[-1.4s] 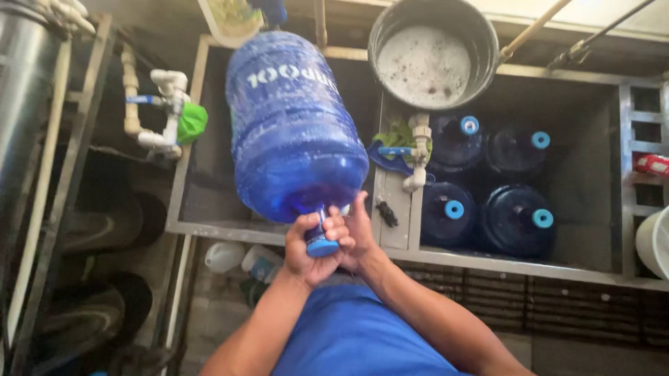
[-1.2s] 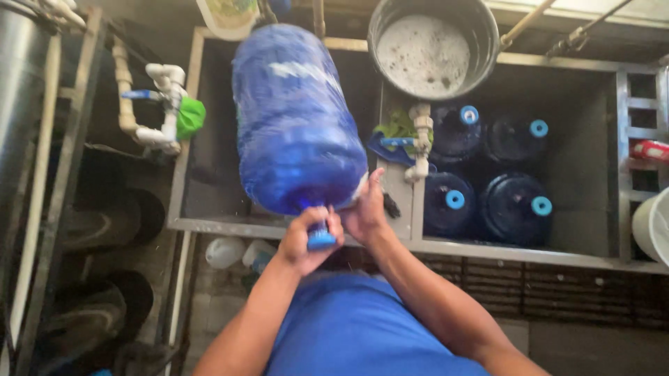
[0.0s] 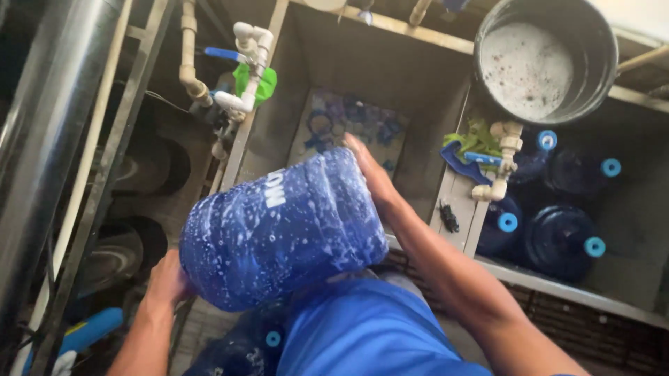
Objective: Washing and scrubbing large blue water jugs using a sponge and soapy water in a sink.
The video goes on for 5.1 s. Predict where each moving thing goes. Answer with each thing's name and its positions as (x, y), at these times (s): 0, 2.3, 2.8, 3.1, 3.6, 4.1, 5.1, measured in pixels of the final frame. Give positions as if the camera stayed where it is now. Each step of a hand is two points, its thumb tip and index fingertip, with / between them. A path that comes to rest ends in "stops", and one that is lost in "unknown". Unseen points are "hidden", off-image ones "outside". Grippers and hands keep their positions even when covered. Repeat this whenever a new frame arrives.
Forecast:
dark blue water jug with white logo: (282, 230) (264, 202) (266, 198) (266, 207) (327, 184) (361, 143) (365, 166)
beige sponge: hidden (326, 144) (324, 130) (339, 154) (395, 118) (349, 172) (529, 96)
left hand: (202, 269)/(201, 260) (214, 113)/(226, 114) unknown
right hand: (354, 147)/(337, 149) (345, 150)/(334, 128) (337, 127)/(334, 115) (343, 158)/(345, 147) (383, 125)/(389, 106) (349, 190)/(346, 156) (486, 175)/(484, 179)

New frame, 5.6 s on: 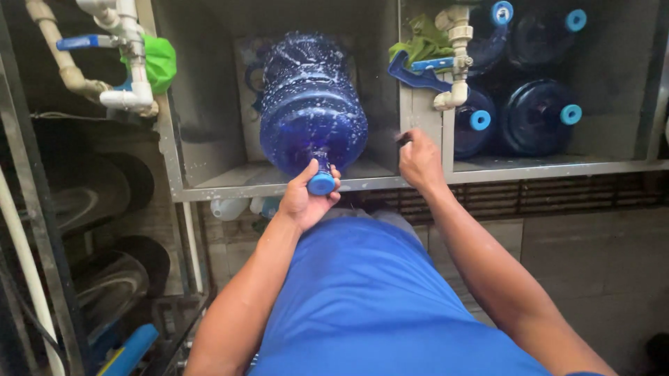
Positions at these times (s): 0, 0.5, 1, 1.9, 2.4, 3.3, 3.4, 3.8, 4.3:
dark blue water jug with white logo: (311, 113) (313, 109) (320, 101) (309, 104) (308, 104) stops
small black scrubber: (403, 140) (335, 180) hidden hidden hidden (332, 176) (334, 177) (330, 180) (326, 180)
left hand: (312, 159)/(330, 167) (315, 169)/(332, 176) (314, 171)/(331, 181) (311, 168)/(325, 176) (308, 170)/(323, 179) (308, 171)/(323, 179) (310, 171)/(324, 179) (313, 173)/(326, 181) (314, 175)/(327, 179)
right hand: (404, 146)/(402, 135) (340, 186)/(333, 178) (342, 196)/(332, 193) (331, 186)/(321, 184) (330, 187)/(320, 185) (326, 182)/(327, 177) (327, 184)/(330, 182) (323, 189)/(333, 191) (315, 186)/(327, 185)

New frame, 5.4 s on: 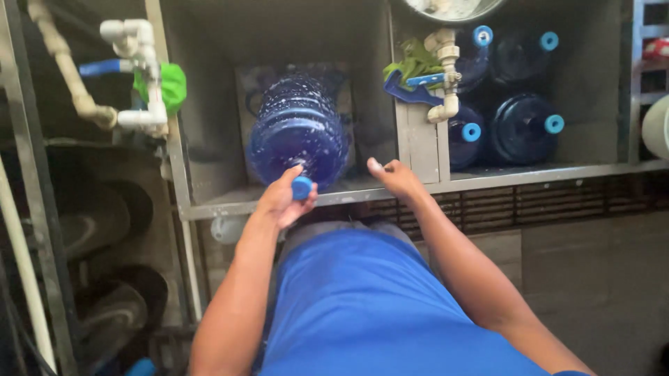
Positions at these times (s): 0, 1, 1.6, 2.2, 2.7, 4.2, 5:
dark blue water jug with white logo: (298, 134) (511, 158) (610, 66) (620, 37) (615, 38) stops
small black scrubber: (388, 167) hidden (600, 142) (593, 145) (596, 145) (444, 146) (434, 144)
left hand: (297, 167)/(309, 181) outside outside (641, 76)/(625, 5) (624, 94)/(558, 72) (444, 172)/(435, 146) (466, 166)/(448, 127)
right hand: (371, 160)/(384, 177) (599, 168)/(570, 150) (615, 131)/(606, 128) (618, 131)/(633, 126) (620, 132)/(638, 124) (453, 160)/(463, 139) (477, 186)/(458, 162)

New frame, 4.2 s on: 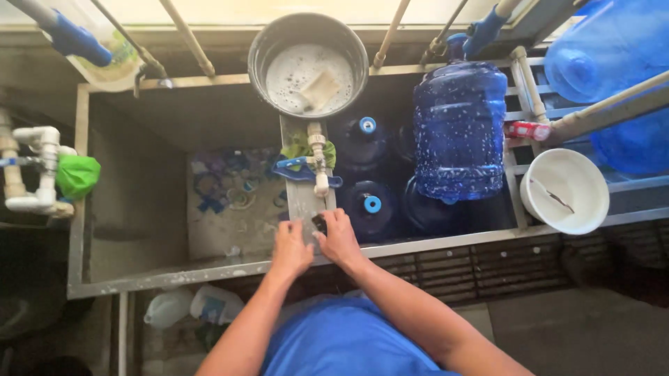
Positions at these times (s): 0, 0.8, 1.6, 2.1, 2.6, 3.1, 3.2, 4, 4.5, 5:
left hand: (312, 247)/(301, 223) (334, 240)/(311, 206) (333, 234)/(309, 208) (332, 234)/(307, 209) (335, 234)/(308, 208) (333, 233)/(308, 207) (334, 233)/(308, 207) (326, 253)/(294, 230) (260, 276)/(224, 274) outside
right hand: (317, 236)/(321, 216) (346, 260)/(330, 237) (357, 262)/(335, 235) (358, 259)/(335, 235) (358, 260)/(335, 236) (355, 259)/(333, 236) (355, 259)/(333, 236) (330, 256)/(333, 244) (252, 284)/(243, 272) outside

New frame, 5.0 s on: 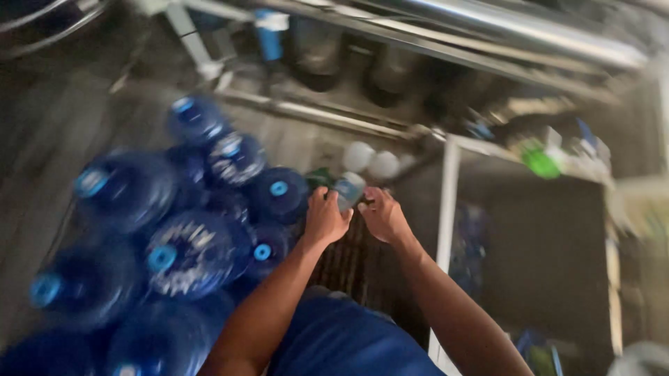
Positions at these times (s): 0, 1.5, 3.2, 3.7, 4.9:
beige sponge: outside outside outside outside (635, 266)
lighter blue water jug with painted lettering: (197, 254) (271, 194) (618, 259) hidden (568, 258)
left hand: (349, 212)/(334, 194) (239, 177)/(212, 160) unknown
right hand: (362, 205)/(366, 190) (358, 190)/(355, 187) outside (657, 350)/(659, 351) (608, 267)/(619, 258)

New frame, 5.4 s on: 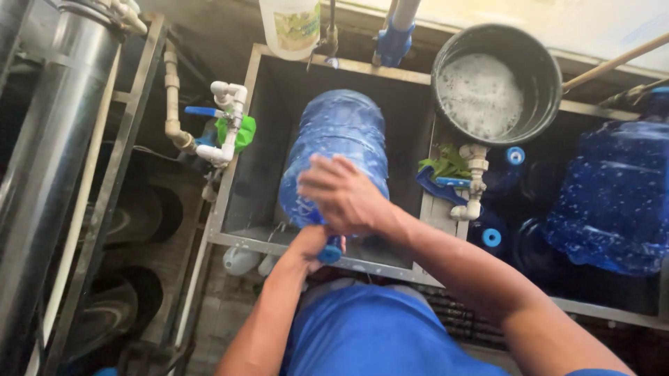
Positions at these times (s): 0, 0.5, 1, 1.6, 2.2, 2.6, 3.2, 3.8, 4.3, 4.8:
beige sponge: (344, 138) (317, 167) (344, 151) (403, 72) (307, 189) (381, 87) (312, 201) (429, 208) (457, 259) (408, 291)
lighter blue water jug with painted lettering: (337, 162) (329, 161) (347, 165) (347, 172) (330, 170) (343, 174) (337, 174) (371, 201) (410, 234) (383, 233)
left hand: (344, 226)/(346, 230) (351, 235)/(354, 240) (351, 252)/(354, 256) (318, 261)/(333, 259) (326, 254)/(326, 238) (322, 262)/(326, 252) (333, 228)/(341, 228) (363, 279)/(376, 274) unknown
right hand: (331, 201)/(310, 185) (320, 180)/(312, 147) (364, 149)/(346, 135) (403, 78)/(398, 69) (317, 194)/(304, 173) (382, 102)/(379, 82) (319, 234)/(298, 212) (423, 215)/(419, 193) (430, 265)/(434, 239) (388, 305)/(368, 298)

